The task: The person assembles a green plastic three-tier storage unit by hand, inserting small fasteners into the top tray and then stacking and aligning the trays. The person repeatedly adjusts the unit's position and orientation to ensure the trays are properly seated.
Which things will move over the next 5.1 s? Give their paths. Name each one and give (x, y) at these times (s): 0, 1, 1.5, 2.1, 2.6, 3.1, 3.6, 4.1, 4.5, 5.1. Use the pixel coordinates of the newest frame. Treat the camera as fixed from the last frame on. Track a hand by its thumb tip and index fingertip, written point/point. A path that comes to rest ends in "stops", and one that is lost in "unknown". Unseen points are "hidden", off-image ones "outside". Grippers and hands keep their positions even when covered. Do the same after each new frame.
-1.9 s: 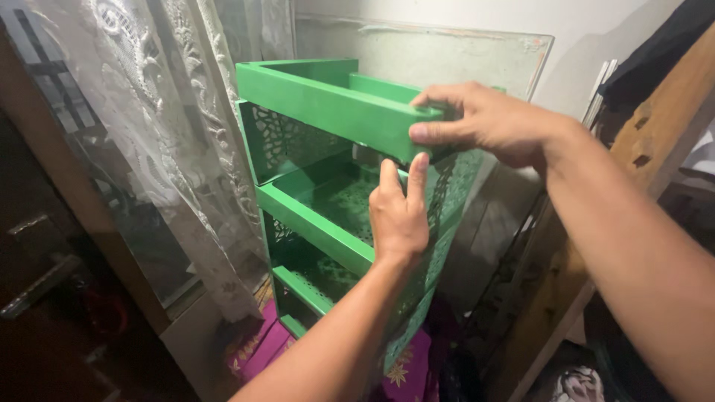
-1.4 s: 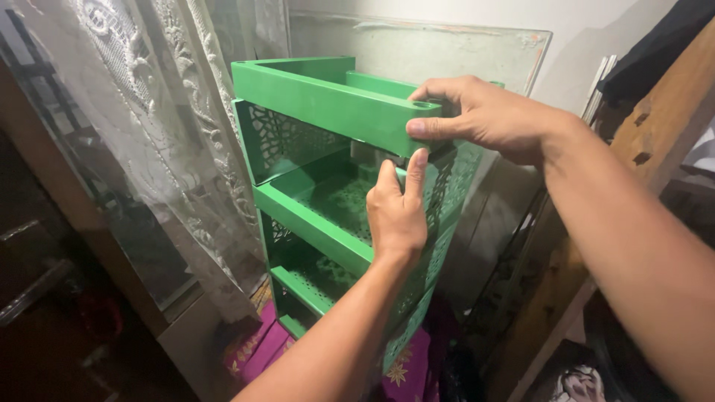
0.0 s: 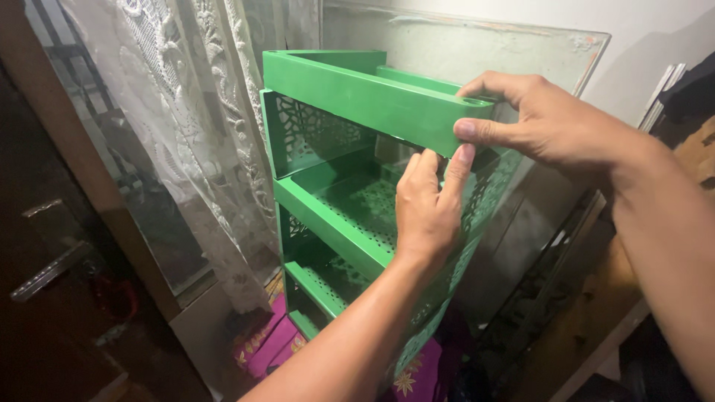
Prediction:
green perforated plastic tray: (380, 94) (382, 78) (383, 17) (370, 126) (324, 386) (234, 378) outside outside outside outside
green plastic tiered storage rack: (357, 240) (343, 267) stops
left hand: (470, 144)/(459, 136) (368, 38)/(334, 80) (366, 18)/(342, 46) (195, 118)/(176, 124) (143, 235)/(213, 247) (146, 333)/(183, 307) outside outside outside (444, 205)/(448, 171)
right hand: (458, 129)/(455, 108) (475, 127)/(481, 93) (530, 20)/(510, 34) (515, 241)/(521, 210) outside outside outside outside outside outside

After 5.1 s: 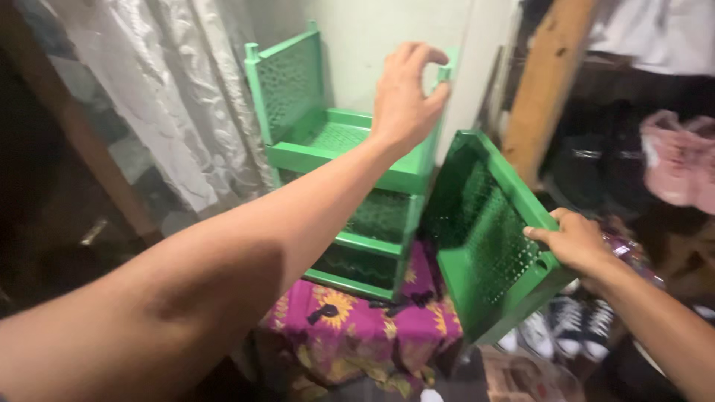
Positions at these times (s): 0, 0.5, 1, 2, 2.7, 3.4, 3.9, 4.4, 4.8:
green perforated plastic tray: (492, 240) (465, 200) (455, 195) (437, 217) stops
green plastic tiered storage rack: (352, 190) (352, 190) (360, 166) (359, 170) (352, 175) (350, 178) (354, 181) (349, 182) (348, 183)
left hand: (443, 87)/(441, 64) (473, 80)/(463, 50) (444, 82)/(433, 56) (442, 87)/(422, 77) (432, 176)/(423, 151) (433, 180)/(431, 151) (437, 180)/(432, 150) (436, 181)/(431, 156) (440, 178)/(436, 151)
right hand: (529, 235)/(541, 234) (475, 193)/(484, 198) (466, 208)/(473, 212) (444, 54)/(429, 45) (432, 65)/(448, 53) (441, 59)/(461, 68) (438, 62)/(453, 61) (441, 69)/(444, 69) (436, 62)/(455, 65)

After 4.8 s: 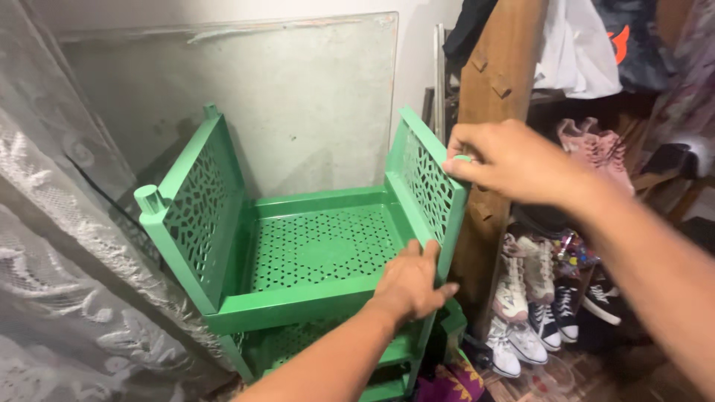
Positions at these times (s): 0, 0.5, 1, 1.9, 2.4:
left hand: (455, 286)/(430, 248) (485, 192)/(462, 143) (487, 198)/(470, 144) (486, 214)/(467, 139) (482, 211)/(463, 148)
right hand: (434, 169)/(451, 165) (451, 152)/(458, 139) (461, 183)/(456, 163) (449, 182)/(471, 176) (447, 153)/(452, 147)

